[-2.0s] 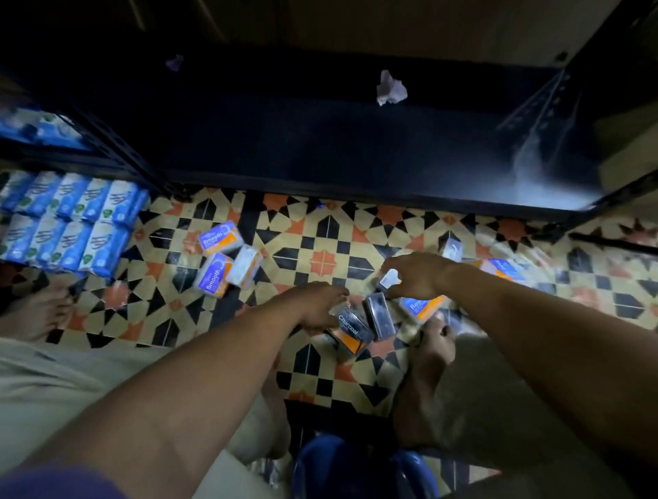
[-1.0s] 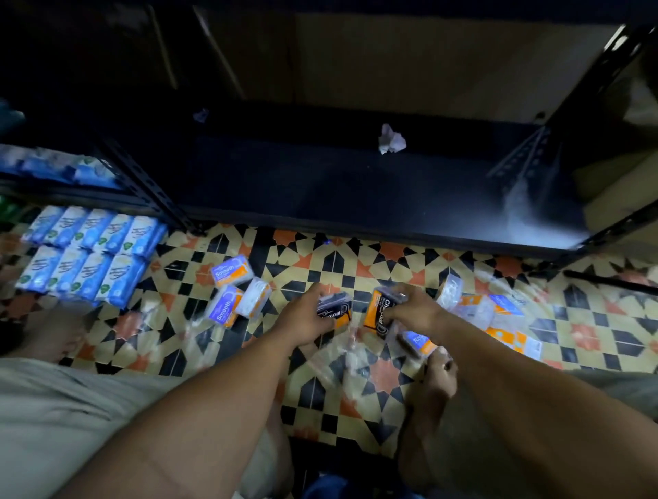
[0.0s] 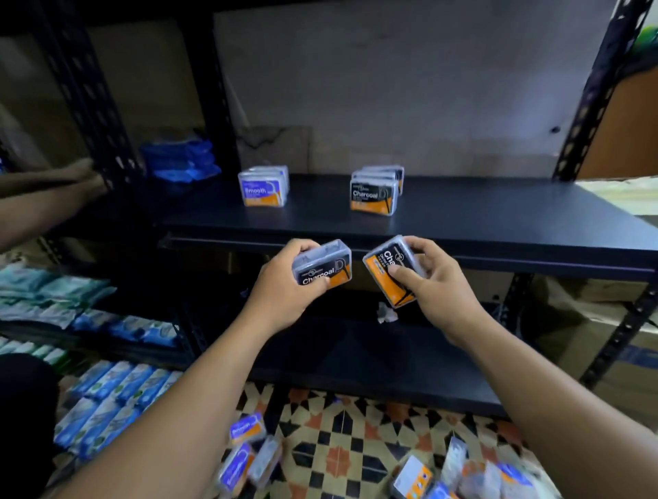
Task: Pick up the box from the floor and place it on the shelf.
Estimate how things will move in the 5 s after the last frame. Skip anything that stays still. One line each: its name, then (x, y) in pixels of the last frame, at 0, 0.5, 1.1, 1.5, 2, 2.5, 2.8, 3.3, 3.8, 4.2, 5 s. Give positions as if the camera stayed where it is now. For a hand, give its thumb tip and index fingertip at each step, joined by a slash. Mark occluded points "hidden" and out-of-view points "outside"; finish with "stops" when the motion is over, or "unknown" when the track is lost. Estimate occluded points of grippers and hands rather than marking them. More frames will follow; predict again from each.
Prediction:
black and orange Charcoal floss box: (323, 265) (362, 211) (385, 202) (391, 196) stops
black and orange Charcoal floss box: (395, 272) (424, 206) (427, 195) (422, 190) stops
left hand: (326, 282)/(320, 256) (363, 223)/(359, 192) (384, 207)/(383, 181) (385, 198)/(389, 172) (381, 210)/(368, 169) (354, 260)/(350, 243) (357, 345)/(354, 318) (348, 405)/(346, 376) (386, 459)/(386, 432) (398, 481)/(406, 454) (408, 491)/(414, 454)
right hand: (390, 268)/(396, 244) (436, 211)/(431, 183) (441, 200)/(427, 175) (438, 198)/(426, 165) (441, 197)/(451, 165) (408, 268)/(405, 249) (399, 342)/(392, 315) (431, 419)/(424, 400) (441, 478)/(435, 448) outside/(451, 487) outside/(444, 473)

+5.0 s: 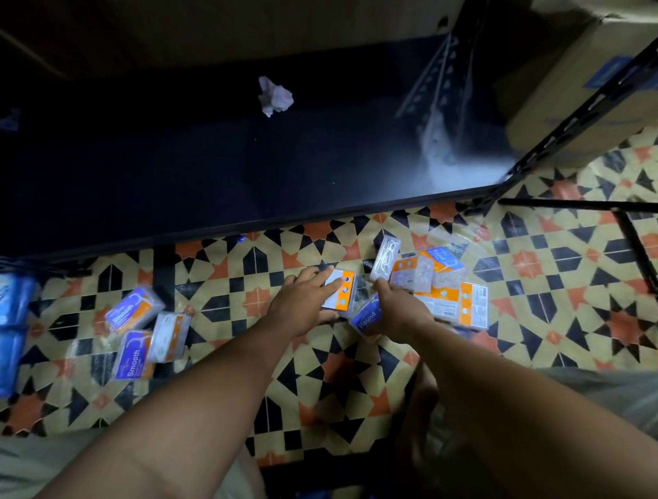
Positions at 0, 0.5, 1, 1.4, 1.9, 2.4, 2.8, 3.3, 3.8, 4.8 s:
black and orange Charcoal floss box: (337, 290) (323, 276) (308, 286) (280, 268) (237, 114) hidden outside outside hidden outside
blue and orange Round floss box: (367, 315) (366, 311) (369, 308) (369, 274) (499, 93) hidden hidden outside outside outside
left hand: (338, 312)/(341, 273) (332, 297)/(301, 258) (308, 297)/(302, 276) (280, 291)/(276, 261) (235, 184)/(182, 35) unknown
right hand: (373, 332)/(374, 280) (362, 318)/(374, 286) (370, 311)/(377, 284) (378, 287)/(377, 258) (502, 124)/outside unknown

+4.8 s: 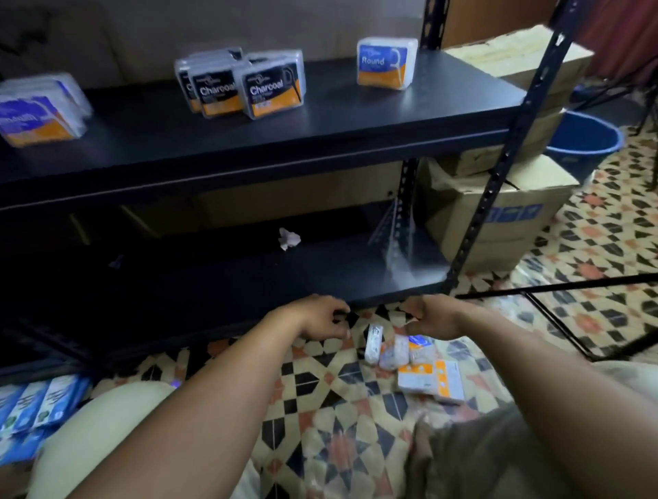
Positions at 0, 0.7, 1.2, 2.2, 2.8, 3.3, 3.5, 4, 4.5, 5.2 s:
blue and orange Round floss box: (373, 344) (373, 342) (367, 350) (331, 350) (318, 296) (343, 94) (356, 77) (379, 62) (366, 56) (360, 65)
blue and orange Round floss box: (395, 352) (394, 350) (396, 350) (384, 345) (385, 284) (425, 83) (430, 57) (421, 65) stops
left hand: (352, 332)/(349, 308) (358, 351)/(380, 327) (359, 352)/(376, 341) (345, 360)/(327, 351) (318, 313)/(316, 294) (340, 118)/(337, 88) (350, 95)/(349, 51) (405, 66)/(374, 52) (394, 67)/(355, 37) (401, 98)/(375, 31)
right hand: (400, 331)/(400, 315) (398, 361)/(401, 330) (384, 354)/(395, 333) (385, 355)/(391, 331) (392, 290)/(392, 266) (430, 94)/(440, 44) (437, 61)/(445, 21) (424, 64)/(425, 39) (420, 58)/(423, 32) (431, 106)/(462, 61)

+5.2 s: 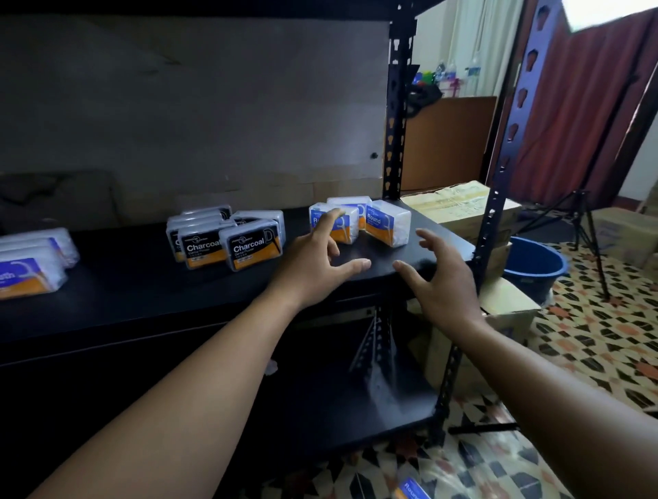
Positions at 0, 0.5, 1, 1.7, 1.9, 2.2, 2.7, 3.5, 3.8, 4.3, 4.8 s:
blue and orange Round floss box: (411, 490) (411, 490) (411, 490) (411, 490) (411, 490) outside outside (397, 469) (372, 429) (343, 241) (344, 242)
blue and orange Round floss box: outside outside outside outside outside outside outside (458, 477) (440, 436) (421, 237) (395, 237)
left hand: (369, 261)/(344, 209) (391, 357)/(381, 321) (382, 478)/(385, 434) outside/(407, 476) outside/(419, 477) outside/(421, 478) outside/(405, 480) (393, 487)/(394, 459) (372, 450)/(375, 418) (349, 262)/(337, 220) (341, 248)/(337, 214)
right hand: (396, 263)/(417, 229) (435, 428)/(424, 386) (449, 470)/(435, 422) outside outside outside outside/(441, 495) (463, 489)/(467, 463) (443, 449)/(442, 419) (419, 248)/(425, 209) (394, 238)/(393, 213)

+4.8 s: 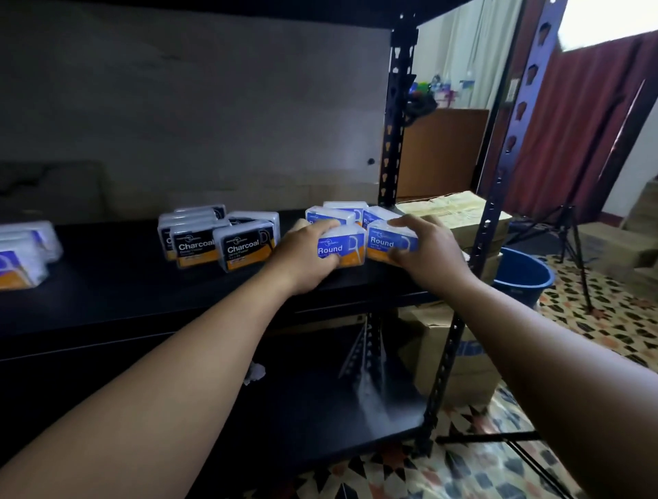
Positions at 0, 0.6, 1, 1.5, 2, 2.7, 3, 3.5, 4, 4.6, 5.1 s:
blue and orange Round floss box: (340, 247) (345, 234) stops
blue and orange Round floss box: (392, 244) (387, 229) stops
blue and orange Round floss box: outside outside outside outside outside outside outside outside outside outside (252, 393)
purple and orange Smooth floss box: hidden hidden hidden hidden hidden outside outside outside outside outside (62, 443)
left hand: (337, 253)/(334, 218) (349, 248)/(332, 194) (350, 330)/(345, 301) (332, 477)/(330, 418) outside/(281, 488) outside outside outside outside outside (74, 468)/(82, 406)
right hand: (390, 246)/(390, 220) (384, 238)/(394, 196) (400, 338)/(404, 310) outside/(403, 468) outside outside outside outside outside outside/(305, 466) (248, 400)/(253, 366)

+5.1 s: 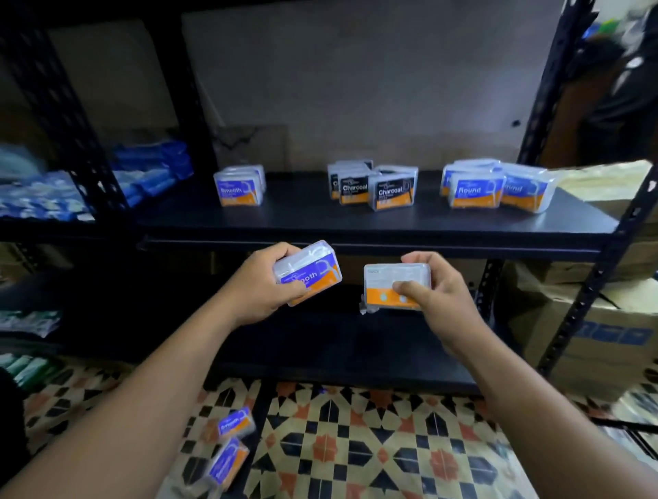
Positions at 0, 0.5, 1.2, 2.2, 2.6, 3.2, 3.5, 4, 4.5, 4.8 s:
blue and orange Round floss box: (397, 286) (368, 198) (346, 188) (337, 196) (339, 198) (358, 192) (369, 189) (407, 196) (467, 196) (478, 190)
purple and orange Smooth floss box: (308, 273) (267, 204) (260, 192) stops
left hand: (310, 289)/(306, 265) (263, 217)/(264, 192) (259, 207)/(252, 179) (256, 205)/(245, 178) (256, 204)/(233, 173) (331, 213)/(327, 210) (342, 213)/(341, 206) stops
right hand: (395, 288)/(401, 266) (364, 200)/(370, 180) (331, 202)/(347, 183) (331, 204)/(338, 180) (335, 206)/(338, 176) (356, 198)/(360, 174) (365, 197)/(367, 157) (404, 206)/(413, 172) (464, 207)/(484, 183) (478, 201)/(496, 177)

